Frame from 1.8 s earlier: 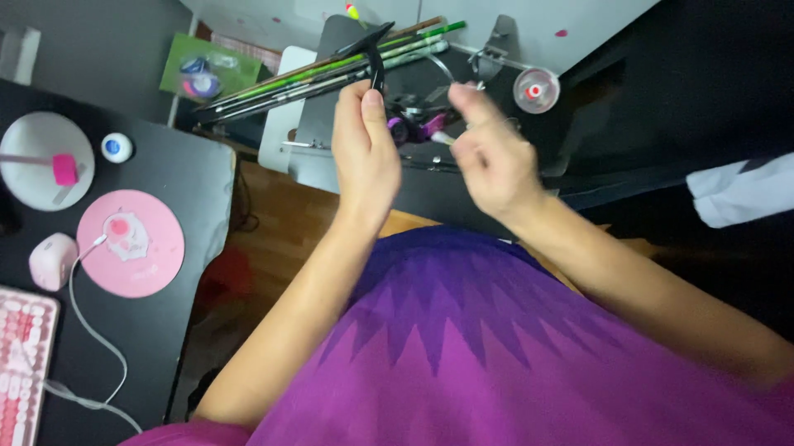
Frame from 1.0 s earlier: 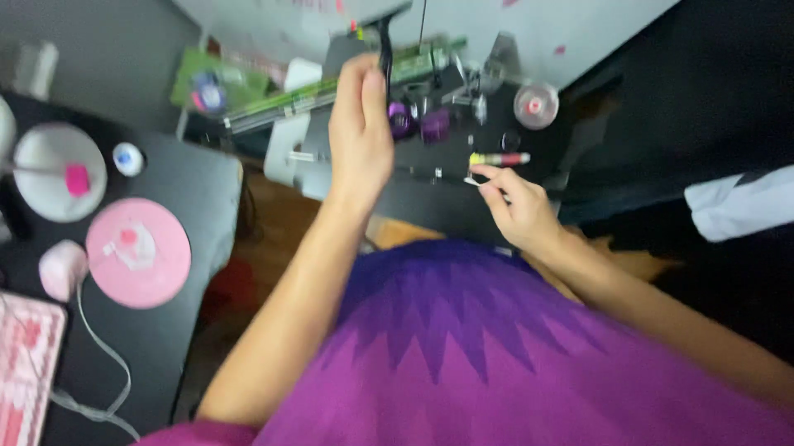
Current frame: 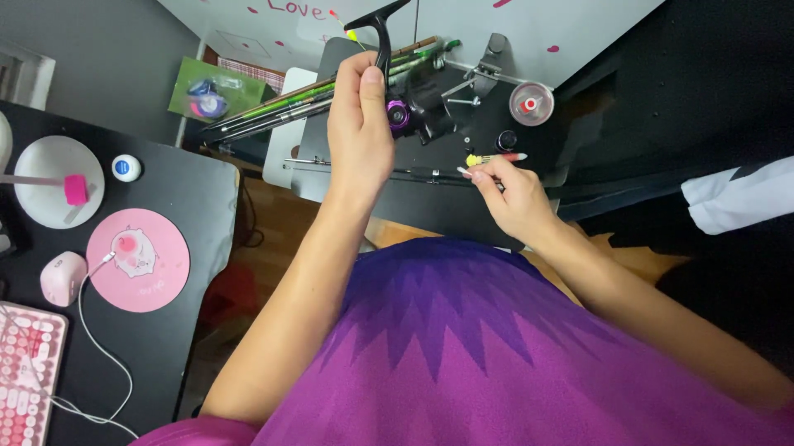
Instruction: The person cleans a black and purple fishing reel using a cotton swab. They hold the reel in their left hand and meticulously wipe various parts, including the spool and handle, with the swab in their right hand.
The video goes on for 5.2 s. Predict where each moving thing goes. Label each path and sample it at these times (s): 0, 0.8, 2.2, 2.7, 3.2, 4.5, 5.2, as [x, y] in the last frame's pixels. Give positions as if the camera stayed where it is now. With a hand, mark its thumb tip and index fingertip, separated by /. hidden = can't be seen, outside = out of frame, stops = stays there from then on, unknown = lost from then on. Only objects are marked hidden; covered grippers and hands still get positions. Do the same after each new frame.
black and purple fishing reel: [412, 109] [414, 97] [429, 116] [423, 129] [448, 45] [428, 50] [403, 114]
white cotton swab: [466, 172] [512, 99] [473, 112] [453, 108] [646, 14] [485, 51] [459, 107]
left hand: [372, 71]/[384, 62] [363, 64]/[409, 75] [402, 97]/[419, 124] [417, 114]/[427, 101] [430, 6]/[427, 23] [395, 11]/[416, 38] [366, 88]/[378, 92]
right hand: [477, 175]/[476, 173] [516, 109]/[507, 118] [465, 121]/[468, 115] [465, 100]/[471, 92] [545, 20]/[540, 26] [490, 36]/[497, 37] [448, 109]/[459, 102]

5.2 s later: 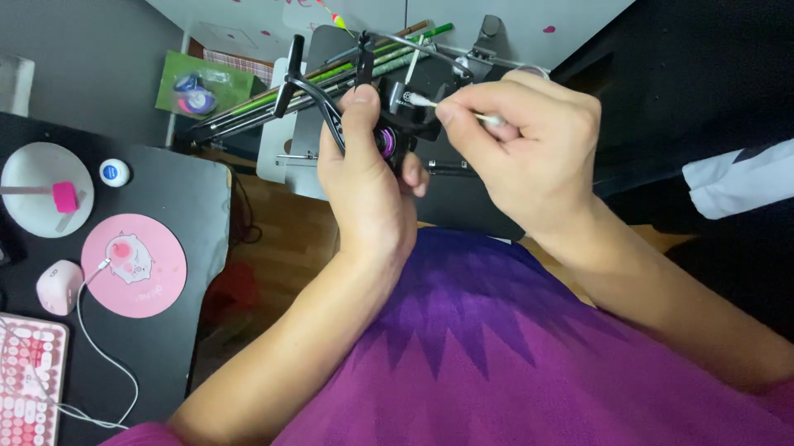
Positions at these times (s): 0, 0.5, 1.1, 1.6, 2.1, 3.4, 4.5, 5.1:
black and purple fishing reel: [397, 118] [394, 123] [397, 120] [403, 114] [414, 113] [423, 114] [424, 118] [424, 122]
white cotton swab: [454, 110] [446, 119] [453, 113] [480, 76] [530, 85] [478, 105] [474, 104] [476, 114]
left hand: [358, 93]/[371, 96] [363, 95]/[372, 102] [354, 99]/[389, 119] [363, 100]/[379, 105] [371, 99]/[399, 112] [373, 95]/[447, 119] [376, 97]/[442, 127] [392, 98]/[441, 134]
right hand: [443, 113]/[454, 105] [446, 114]/[454, 112] [450, 110]/[457, 102] [463, 89]/[468, 86] [495, 70]/[492, 75] [462, 104]/[469, 106] [463, 106]/[474, 104] [465, 114]/[474, 108]

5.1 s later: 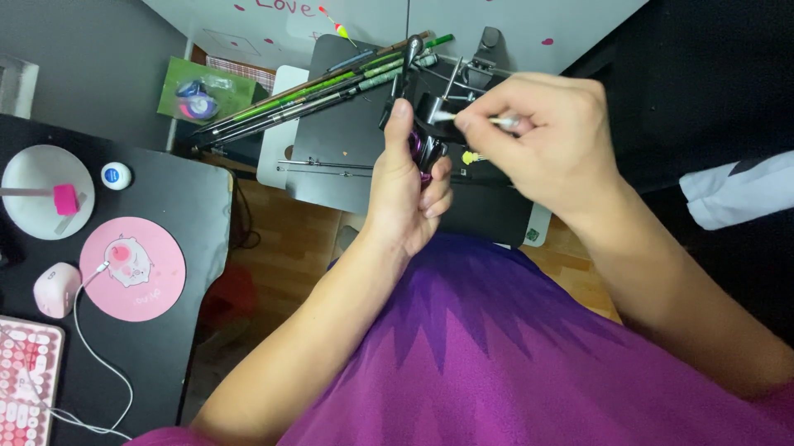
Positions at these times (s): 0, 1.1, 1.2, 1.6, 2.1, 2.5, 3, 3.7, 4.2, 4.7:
black and purple fishing reel: [426, 126] [425, 129] [425, 129] [423, 127] [419, 122] [420, 118] [423, 115] [420, 97] [430, 95] [430, 94]
white cotton swab: [476, 119] [476, 125] [480, 123] [478, 126] [479, 119] [475, 110] [483, 105] [495, 90] [493, 64] [500, 54]
left hand: [394, 102]/[442, 139] [399, 103]/[436, 134] [396, 103]/[430, 138] [402, 103]/[416, 138] [415, 104]/[406, 130] [420, 108]/[413, 136] [425, 115]/[417, 138] [439, 103]/[419, 97] [446, 97]/[431, 87] [444, 99]/[430, 89]
right hand: [466, 119]/[475, 113] [470, 122]/[482, 117] [470, 123]/[482, 119] [471, 124]/[478, 115] [468, 118]/[476, 114] [462, 111]/[470, 108] [475, 103]/[484, 100] [478, 89]/[481, 86] [485, 55]/[490, 51] [485, 44]/[490, 42]

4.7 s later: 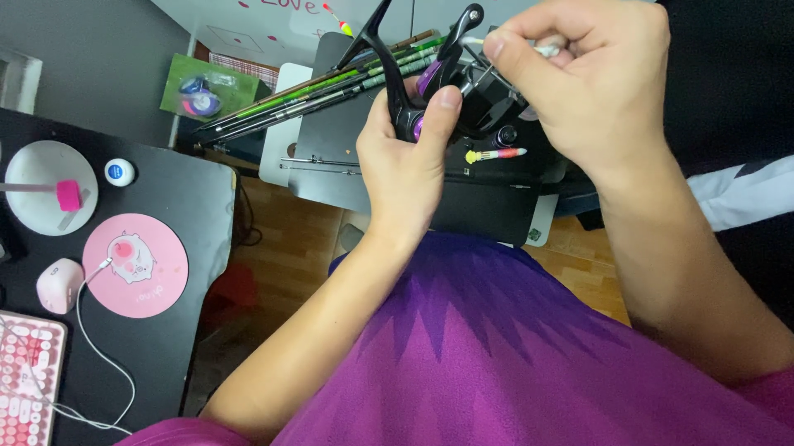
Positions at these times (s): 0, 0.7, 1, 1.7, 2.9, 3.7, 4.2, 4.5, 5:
black and purple fishing reel: [437, 87] [413, 60] [420, 48] [427, 61] [310, 80] [411, 60] [410, 102] [403, 120] [471, 87]
white cotton swab: [509, 46] [595, 11] [575, 41] [546, 58] [474, 127] [465, 107] hidden hidden hidden
left hand: [450, 92]/[437, 82] [421, 54]/[405, 44] [428, 41]/[397, 27] [454, 56]/[415, 39] [259, 68]/[323, 91] [373, 31]/[394, 61] [393, 89]/[399, 88] [412, 133]/[404, 107] [469, 118]/[469, 73]
right hand: [493, 35]/[499, 34] [603, 40]/[601, 41] [562, 34]/[569, 38] [547, 58]/[549, 57] [480, 126]/[477, 138] [504, 82]/[471, 95] [433, 109]/[426, 78] [425, 136]/[429, 99] [531, 57]/[447, 62]

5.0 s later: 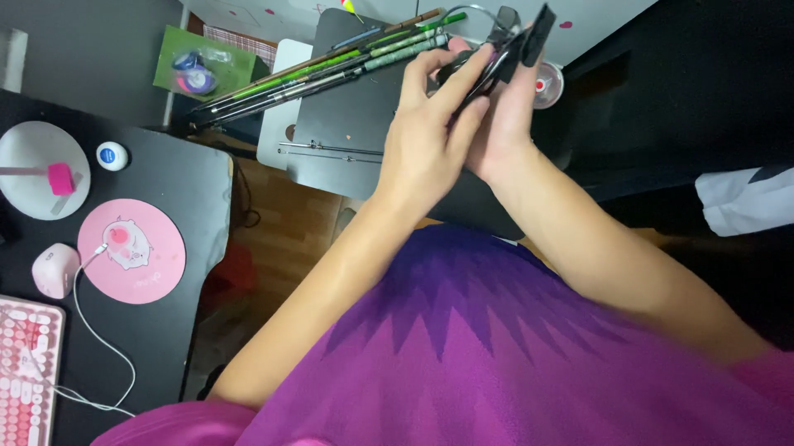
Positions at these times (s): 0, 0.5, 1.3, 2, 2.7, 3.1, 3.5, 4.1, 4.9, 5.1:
black and purple fishing reel: [478, 72] [464, 103] [429, 127] [473, 113] [464, 113] [433, 105] [422, 118] [471, 90] [442, 133] [442, 130]
left hand: [476, 104]/[477, 56] [474, 167]/[484, 111] [401, 130]/[444, 165] [434, 104]/[454, 147] [396, 85]/[428, 111] [391, 95]/[434, 119] [390, 97]/[432, 97] [497, 83]/[482, 54] outside/[412, 58] [401, 9]/[398, 46]
right hand: [542, 40]/[452, 45] [536, 38]/[432, 43] [407, 150]/[435, 58] [486, 85]/[484, 41] [481, 83]/[482, 44] [439, 113]/[462, 42] [402, 148]/[432, 66] [446, 118]/[415, 136] [468, 143]/[421, 185] [479, 134]/[453, 164]

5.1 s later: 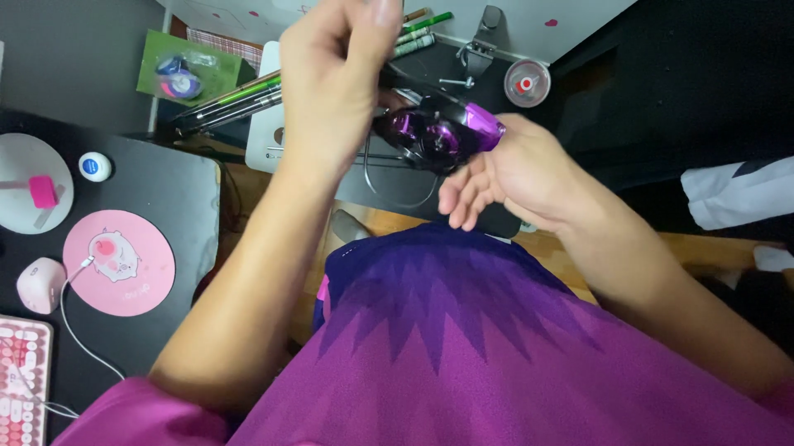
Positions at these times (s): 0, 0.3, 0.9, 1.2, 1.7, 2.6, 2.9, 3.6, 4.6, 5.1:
black and purple fishing reel: [432, 130] [423, 137] [441, 153] [468, 163] [497, 182] [478, 96] [425, 131] [365, 105] [357, 101] [358, 99]
left hand: [387, 10]/[386, 47] [311, 24]/[352, 69] [285, 67]/[341, 59] [302, 205]/[316, 61] [322, 205]/[317, 77] outside/[401, 13] [345, 88]/[362, 99] [268, 81]/[286, 87] [264, 72]/[286, 79] [263, 72]/[284, 78]
right hand: [469, 133]/[444, 163] [471, 119]/[460, 166] [490, 136]/[468, 153] [522, 133]/[504, 109] [544, 204]/[557, 106] [541, 72]/[471, 119] [467, 121]/[430, 188] [414, 137]/[409, 126] [415, 164]/[413, 150] [409, 130]/[409, 115]

